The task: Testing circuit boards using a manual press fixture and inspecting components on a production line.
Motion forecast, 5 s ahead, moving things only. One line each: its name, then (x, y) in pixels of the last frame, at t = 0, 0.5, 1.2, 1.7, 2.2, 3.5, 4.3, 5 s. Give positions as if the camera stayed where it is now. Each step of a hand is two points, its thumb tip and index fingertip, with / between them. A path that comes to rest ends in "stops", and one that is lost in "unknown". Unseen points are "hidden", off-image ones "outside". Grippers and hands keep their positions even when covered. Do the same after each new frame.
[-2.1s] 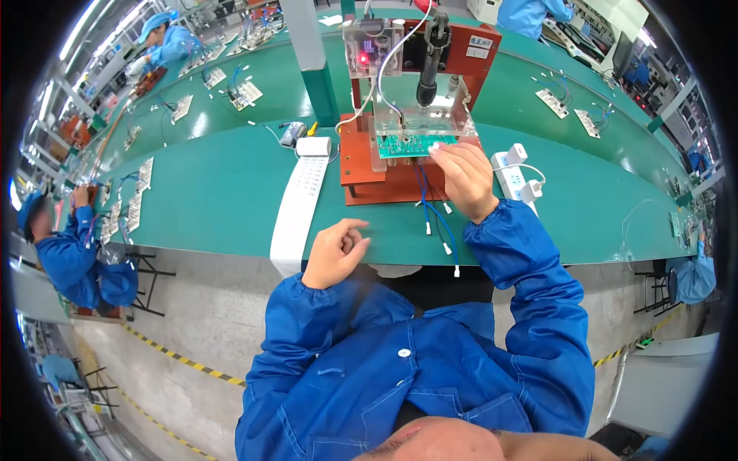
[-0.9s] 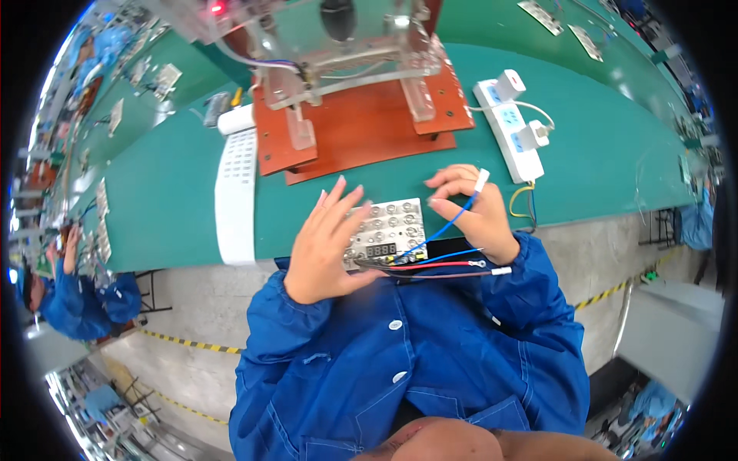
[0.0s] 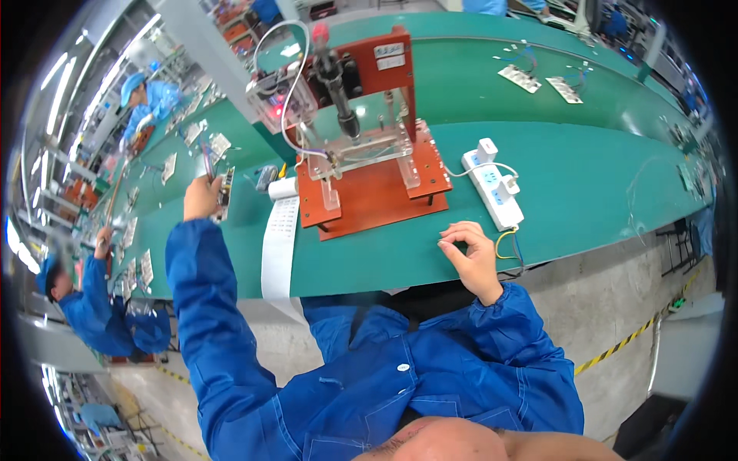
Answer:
circuit board with wires: (224, 194) hidden hidden hidden (236, 131) stops
circuit board with wires: (519, 78) (519, 78) (503, 70) (469, 86) (493, 81) (364, 184) (361, 171) (363, 172)
left hand: (218, 178)/(213, 182) (231, 206)/(233, 208) (327, 288)/(325, 282) (336, 285)/(334, 273) (349, 276)/(347, 266) (304, 201)/(282, 168) (288, 19)/(284, 13) (329, 279)/(330, 272)
right hand: (443, 246)/(445, 242) (487, 287)/(490, 262) (497, 86)/(515, 69) (481, 87)/(480, 67) (519, 78)/(514, 68) (368, 191)/(369, 216) (353, 184)/(347, 175) (421, 260)/(431, 217)

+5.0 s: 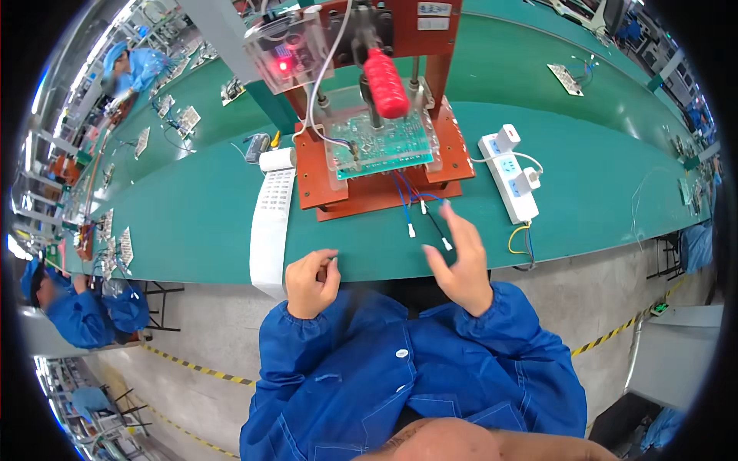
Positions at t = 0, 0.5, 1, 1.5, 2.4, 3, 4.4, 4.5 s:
circuit board with wires: (383, 148) (383, 148) (383, 148) (383, 148) (383, 148) (387, 145) (406, 267) (405, 268)
red-handled press lever: (385, 83) (385, 83) (385, 83) (385, 83) (396, 82) outside stops
left hand: (328, 261)/(331, 254) (324, 264)/(328, 255) (324, 263)/(328, 254) (326, 258)/(329, 250) (327, 253)/(329, 246) (331, 247)/(332, 242) (396, 296)/(390, 241) (394, 296)/(389, 241)
right hand: (432, 248)/(449, 204) (467, 251)/(465, 230) (466, 244)/(474, 213) (467, 194)/(519, 133) (375, 103)/(370, 48) (410, 150)/(393, 140) (447, 247)/(449, 239) (440, 248)/(445, 242)

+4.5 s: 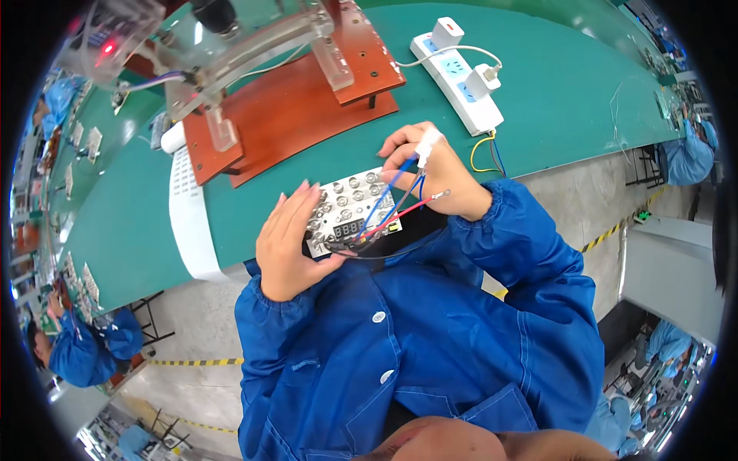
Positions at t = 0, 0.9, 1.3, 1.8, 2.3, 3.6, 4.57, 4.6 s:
left hand: (345, 248)/(319, 188) (349, 251)/(317, 192) (347, 251)/(318, 193) (341, 250)/(321, 190) (358, 257)/(356, 237) (246, 227)/(249, 233) (265, 223)/(265, 217) (266, 223)/(263, 216)
right hand: (386, 181)/(390, 172) (383, 184)/(390, 177) (386, 185)/(391, 179) (401, 199)/(381, 174) (409, 174)/(397, 159) (498, 25)/(509, 11) outside outside

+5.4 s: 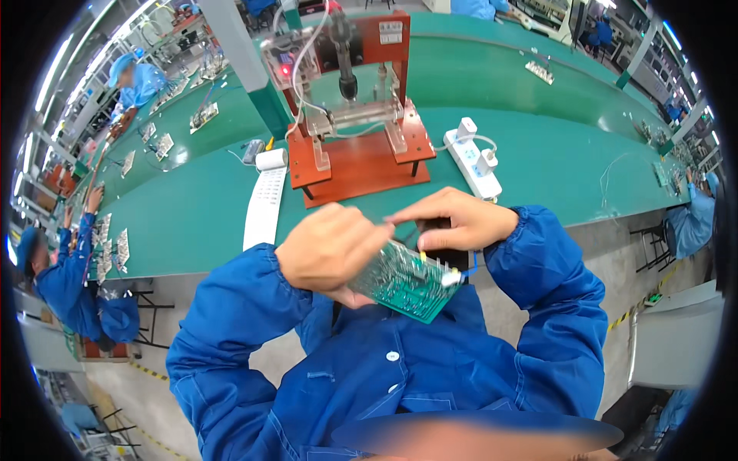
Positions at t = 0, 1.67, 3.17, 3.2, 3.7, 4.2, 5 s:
circuit board with wires: (404, 280) (370, 134) (361, 135) stops
right hand: (421, 255)/(390, 216) (355, 149)/(344, 151) (337, 159)/(343, 146) (337, 163)/(345, 148) (364, 199)/(374, 169) (308, 248)/(298, 239) (279, 209)/(280, 207)

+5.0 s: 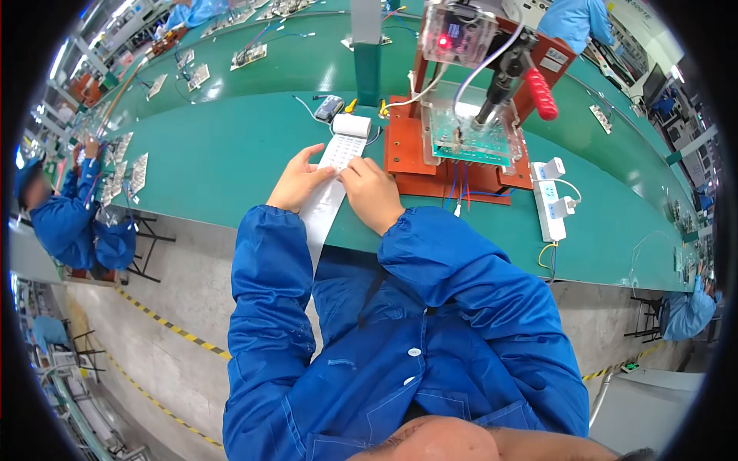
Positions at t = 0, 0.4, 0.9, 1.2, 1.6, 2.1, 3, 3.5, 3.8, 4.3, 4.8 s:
circuit board with wires: (470, 138) (470, 138) (470, 138) (470, 138) (470, 138) (470, 138) (481, 188) (457, 257) stops
red-handled press lever: (540, 93) (540, 93) (540, 93) (540, 93) (535, 102) (510, 4) hidden hidden hidden hidden hidden
small white sticker: hidden hidden (444, 181) (554, 76) (519, 61) (522, 100) (520, 155) hidden hidden hidden hidden
left hand: (332, 170)/(323, 149) (328, 168)/(322, 151) (358, 204)/(356, 196) (380, 224)/(379, 219) (383, 230)/(382, 223) (385, 230)/(386, 224) (368, 228)/(369, 217) (433, 287)/(445, 225) (428, 283)/(445, 226) (433, 276)/(446, 223) (438, 284)/(440, 227)
right hand: (342, 182)/(345, 180) (345, 183)/(347, 180) (459, 177)/(445, 186) (535, 136)/(555, 93) (519, 119)/(539, 67) outside (515, 203)/(530, 168) (480, 233)/(479, 218) (486, 260)/(490, 258) stops

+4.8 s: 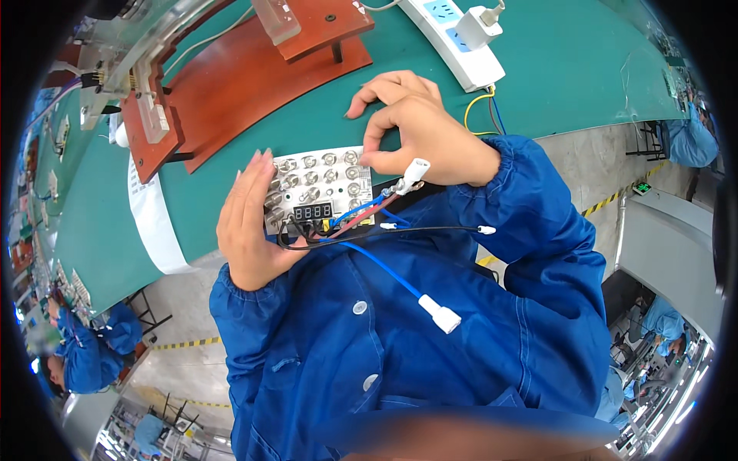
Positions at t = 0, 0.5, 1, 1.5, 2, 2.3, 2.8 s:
circuit board with wires: (319, 190) (321, 187) (319, 188) (320, 188) (314, 181) (318, 181) outside
left hand: (322, 223)/(272, 159) (320, 221)/(272, 156) (318, 220)/(271, 157) (307, 223)/(274, 155) (306, 217)/(270, 156) (321, 210)/(274, 149) (242, 193)/(228, 176)
right hand: (371, 159)/(379, 151) (372, 157)/(380, 152) (374, 156)/(381, 153) (393, 193)/(368, 159) (380, 184)/(353, 137) (378, 211)/(356, 139) (508, 48)/outside

